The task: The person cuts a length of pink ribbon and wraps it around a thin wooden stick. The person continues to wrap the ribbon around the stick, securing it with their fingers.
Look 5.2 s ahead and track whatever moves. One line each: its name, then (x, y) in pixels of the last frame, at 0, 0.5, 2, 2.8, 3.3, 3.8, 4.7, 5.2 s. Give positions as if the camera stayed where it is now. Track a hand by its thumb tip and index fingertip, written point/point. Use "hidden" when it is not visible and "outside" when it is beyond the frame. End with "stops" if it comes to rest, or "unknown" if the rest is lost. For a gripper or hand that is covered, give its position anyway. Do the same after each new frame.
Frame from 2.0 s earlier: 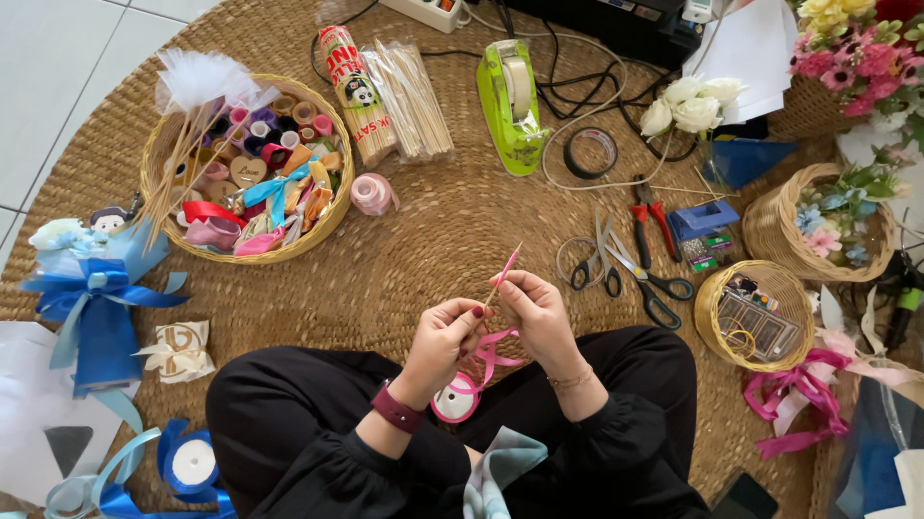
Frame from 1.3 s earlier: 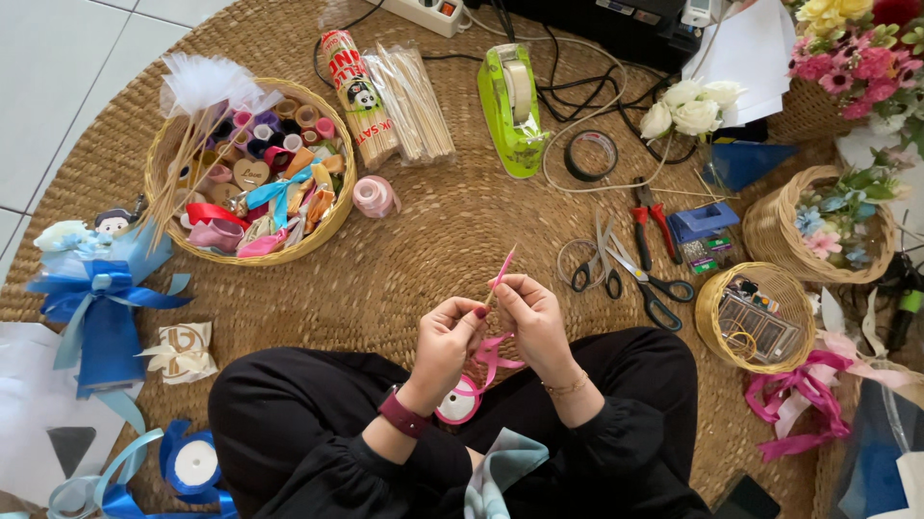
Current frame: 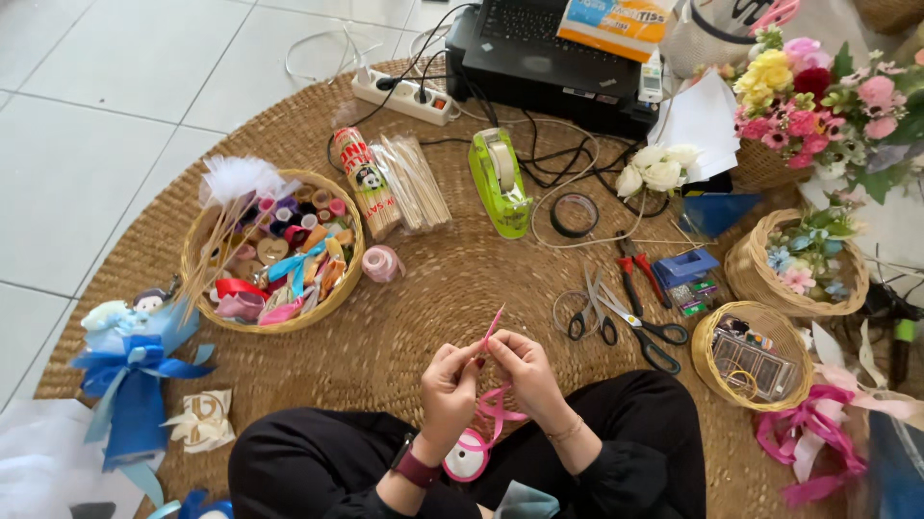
left hand: (473, 361)/(485, 341) (475, 363)/(487, 344) (486, 368)/(492, 378) (481, 366)/(489, 370) (479, 365)/(487, 369) (485, 360)/(485, 361) (478, 368)/(477, 343) (480, 358)/(484, 332)

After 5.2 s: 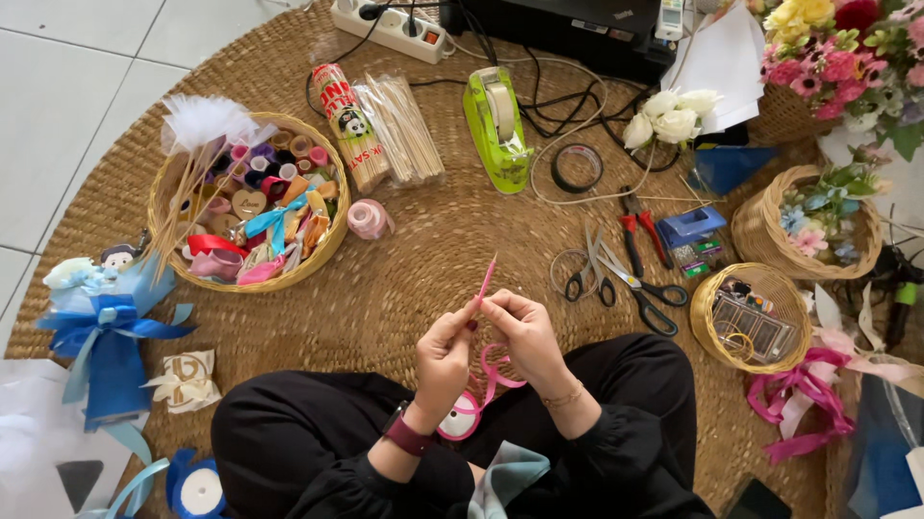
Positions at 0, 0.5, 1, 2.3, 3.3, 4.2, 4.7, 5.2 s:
thin wooden stick: (478, 301) (423, 279) (316, 263) (476, 302) (479, 307) (493, 311) (488, 307) (486, 302)
pink satin ribbon with its spool: (491, 373) (477, 303) (485, 291) (493, 344) (499, 350) (501, 343) (506, 347) (513, 376)
left hand: (474, 321)/(478, 295) (423, 303)/(416, 276) (322, 282)/(307, 259) (466, 327)/(472, 305) (469, 330)/(473, 327) (477, 341)/(484, 344) (475, 340)/(486, 342) (476, 328)/(476, 327)
right hand: (483, 305)/(478, 309) (490, 313)/(489, 321) (586, 298)/(603, 299) (478, 306)/(475, 311) (483, 308)/(474, 309) (496, 309)/(488, 310) (492, 309)/(485, 306) (488, 303)/(480, 304)

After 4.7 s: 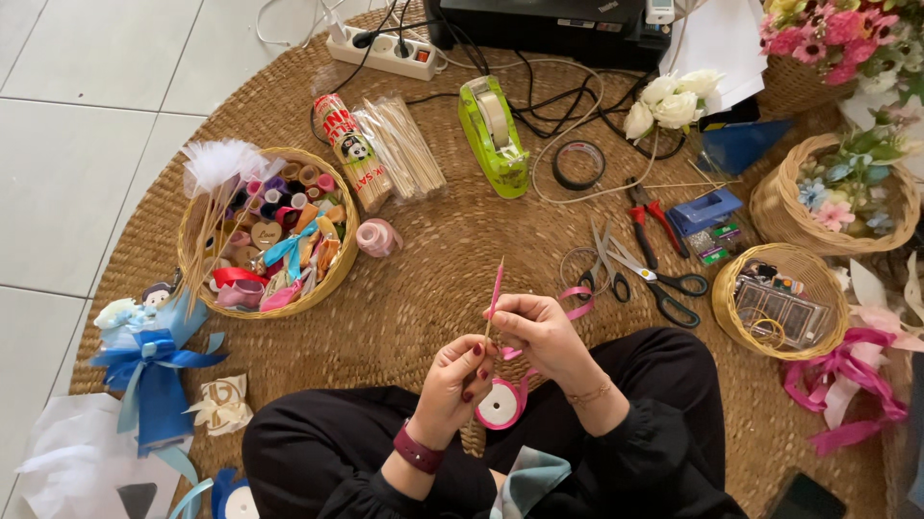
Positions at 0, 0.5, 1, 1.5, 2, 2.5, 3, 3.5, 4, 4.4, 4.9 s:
pink satin ribbon with its spool: (511, 353) (521, 382) (510, 354) (508, 355) (511, 354) (507, 353) (507, 355) (511, 355) (515, 366) (518, 368) (511, 370)
left hand: (481, 348)/(492, 349) (481, 336)/(481, 336) (474, 338)/(477, 340) (474, 340)/(478, 317) (478, 340)/(479, 334) (473, 340)/(474, 322) (478, 345)/(482, 325) (480, 342)/(480, 339) (481, 343)/(492, 343) (496, 347)/(493, 336) (475, 342)/(480, 340)

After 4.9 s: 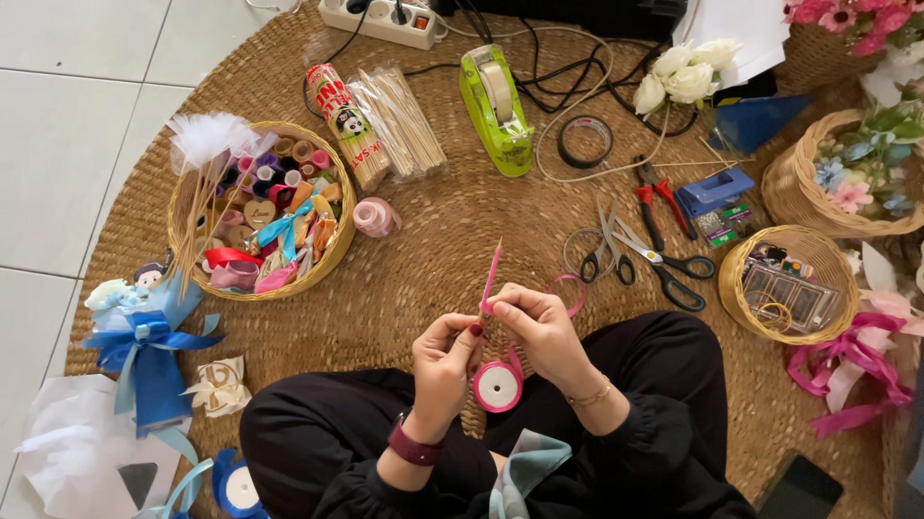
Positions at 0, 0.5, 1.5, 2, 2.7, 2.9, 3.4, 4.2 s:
left hand: (476, 325)/(481, 324) (479, 332)/(482, 331) (477, 324)/(469, 306) (477, 326)/(481, 303) (473, 329)/(486, 312) (471, 328)/(484, 310) (478, 330)/(479, 321) (484, 332)/(488, 329)

